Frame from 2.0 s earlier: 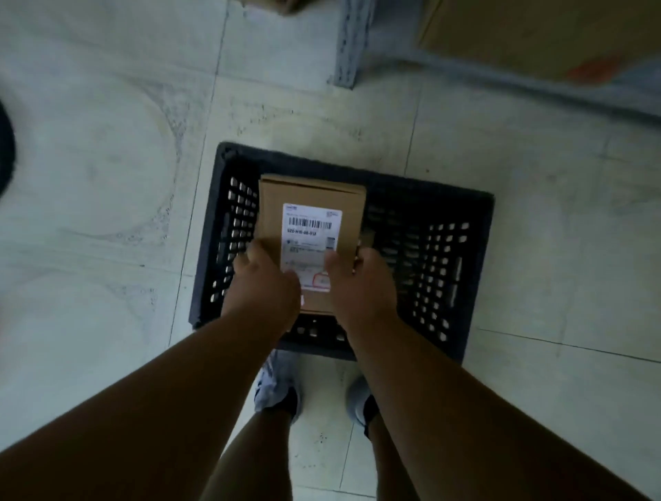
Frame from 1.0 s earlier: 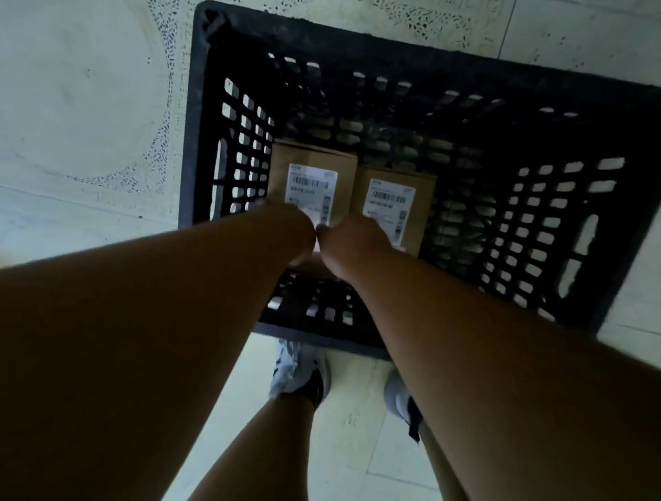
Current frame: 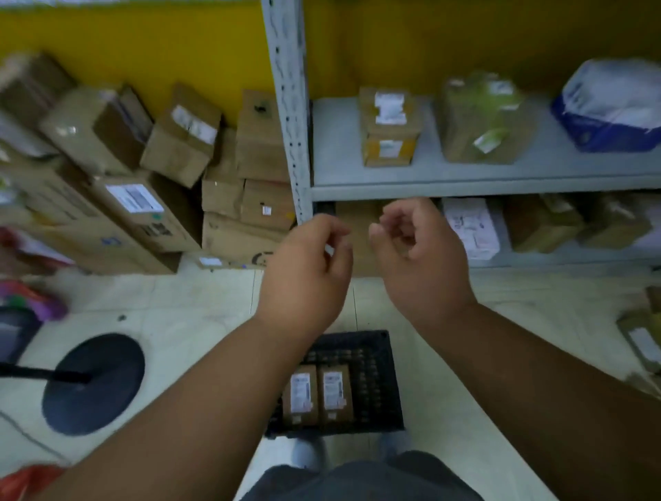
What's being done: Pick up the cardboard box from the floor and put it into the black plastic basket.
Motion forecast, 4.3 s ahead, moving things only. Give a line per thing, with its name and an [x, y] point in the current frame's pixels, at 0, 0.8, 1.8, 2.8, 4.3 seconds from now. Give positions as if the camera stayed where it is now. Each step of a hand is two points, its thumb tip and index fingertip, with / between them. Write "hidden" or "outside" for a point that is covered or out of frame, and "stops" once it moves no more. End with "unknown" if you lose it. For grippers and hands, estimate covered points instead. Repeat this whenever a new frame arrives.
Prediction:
left hand: [345, 236]/[351, 231] outside outside outside outside
right hand: [373, 226]/[382, 217] outside outside outside outside

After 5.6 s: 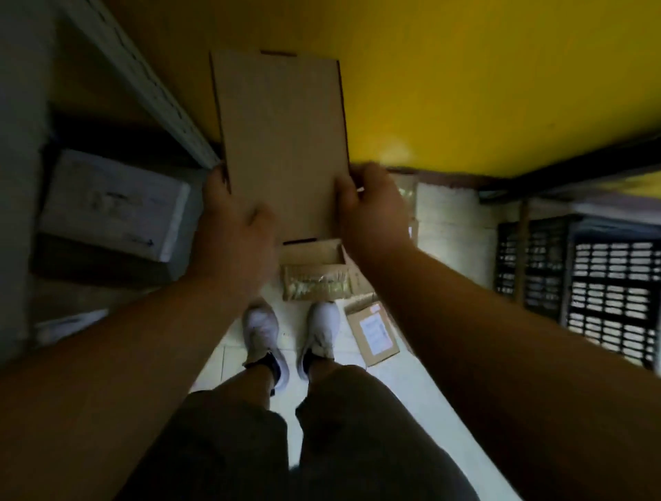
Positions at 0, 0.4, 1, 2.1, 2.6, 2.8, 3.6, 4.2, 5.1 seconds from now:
flat cardboard box with label and small red sticker: [283, 148] outside hidden hidden hidden hidden hidden hidden hidden

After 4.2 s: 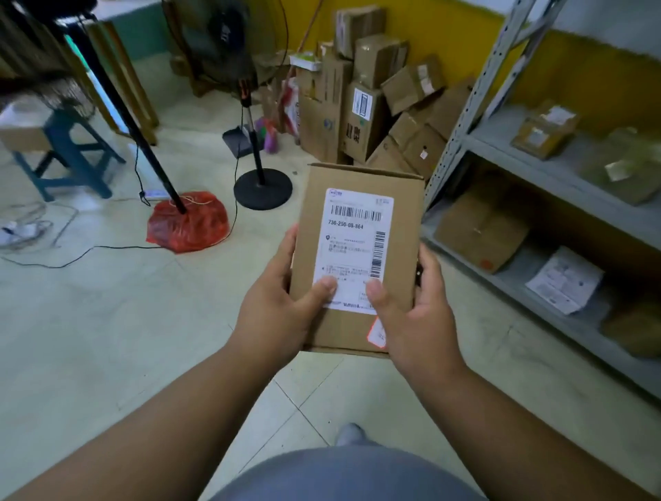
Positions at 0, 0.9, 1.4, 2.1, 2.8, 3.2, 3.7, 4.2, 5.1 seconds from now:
flat cardboard box with label and small red sticker: [356, 258] [426, 137] [412, 210] [376, 290] [372, 286] [372, 286] [372, 286] [372, 286] hidden
left hand: [331, 275]/[307, 216] [401, 121]/[407, 98] [391, 193]/[403, 185] [364, 278]/[366, 280] [365, 272]/[367, 270] [394, 223]/[399, 221] [442, 118]/[452, 112] [458, 93]/[471, 87] outside
right hand: [369, 283]/[405, 238] [431, 142]/[460, 128] [414, 209]/[426, 212] [381, 282]/[382, 291] [382, 278]/[389, 281] [396, 231]/[406, 229] [452, 115]/[472, 97] [461, 100]/[511, 72] outside

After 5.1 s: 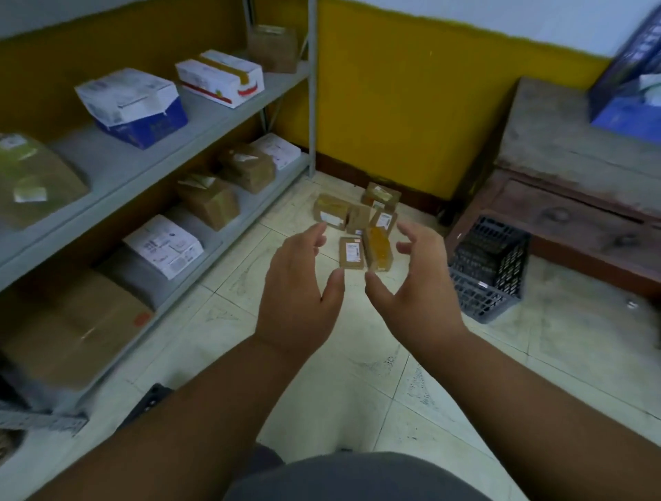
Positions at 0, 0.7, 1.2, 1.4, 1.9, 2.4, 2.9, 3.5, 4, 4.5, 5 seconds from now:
flat cardboard box with label and torn corner: [383, 220] [383, 220] [383, 220] [383, 220] [383, 220] [383, 220] [382, 219] [394, 164] [407, 51] [372, 33] [355, 100]
left hand: [338, 267]/[321, 224] [359, 141]/[360, 120] [399, 108]/[393, 94] [396, 92]/[390, 80] [391, 87]/[390, 89] [382, 175]/[383, 177] [380, 211]/[377, 211] [390, 153]/[388, 154] [398, 44]/[395, 46] [363, 18]/[356, 23] [339, 81]/[328, 86]
right hand: [364, 276]/[396, 221] [384, 132]/[409, 108] [417, 98]/[433, 86] [416, 81]/[431, 74] [410, 80]/[422, 81] [395, 174]/[401, 175] [388, 219]/[394, 221] [402, 157]/[408, 161] [420, 38]/[426, 42] outside/[391, 4] [349, 62]/[344, 64]

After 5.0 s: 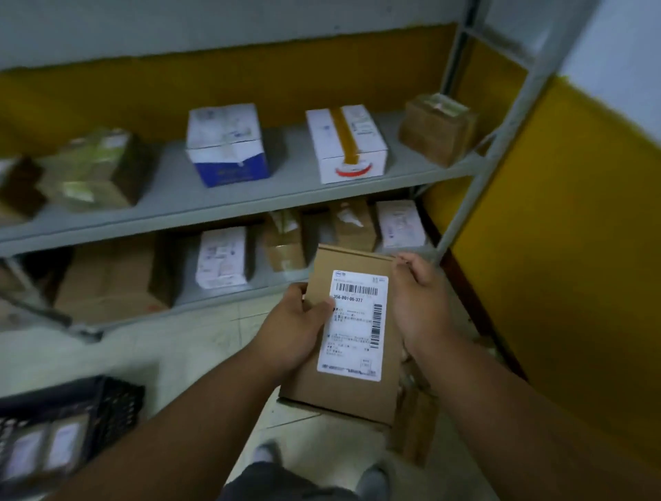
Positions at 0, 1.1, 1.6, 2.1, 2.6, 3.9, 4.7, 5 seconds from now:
flat cardboard box with label and torn corner: [349, 333] outside outside outside outside outside hidden hidden
left hand: [330, 292]/[322, 282] outside outside outside outside outside/[6, 437] outside outside
right hand: [400, 258]/[390, 256] outside outside outside outside [9, 439]/[21, 437] outside outside

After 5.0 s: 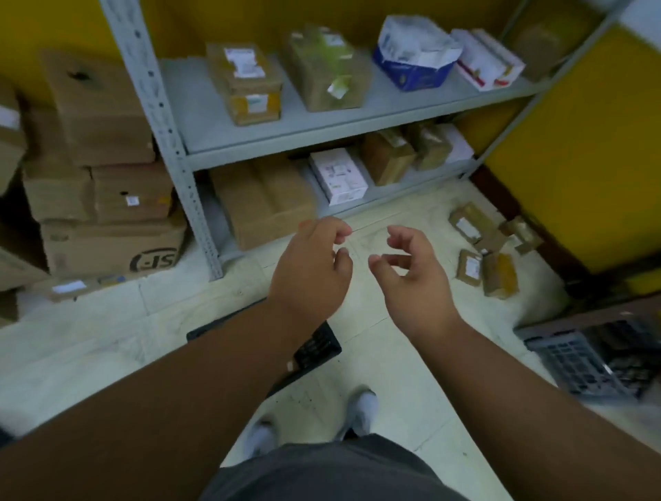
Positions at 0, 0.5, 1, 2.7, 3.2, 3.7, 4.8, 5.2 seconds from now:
flat cardboard box with two red-edged stickers: [470, 268] [470, 268] [470, 268] [470, 268] [470, 267] [561, 160] [620, 111] [613, 188]
left hand: [343, 247]/[351, 228] [593, 270]/[607, 250] [624, 263]/[634, 248] [496, 241]/[490, 240] [471, 258]/[461, 259] [564, 143]/[554, 148] [626, 94]/[607, 102] [626, 183]/[593, 193]
right hand: [372, 252]/[387, 225] [616, 280]/[641, 251] outside [505, 246]/[507, 251] [471, 265]/[474, 271] [576, 151]/[573, 159] [641, 84]/[629, 94] [633, 147]/[616, 161]

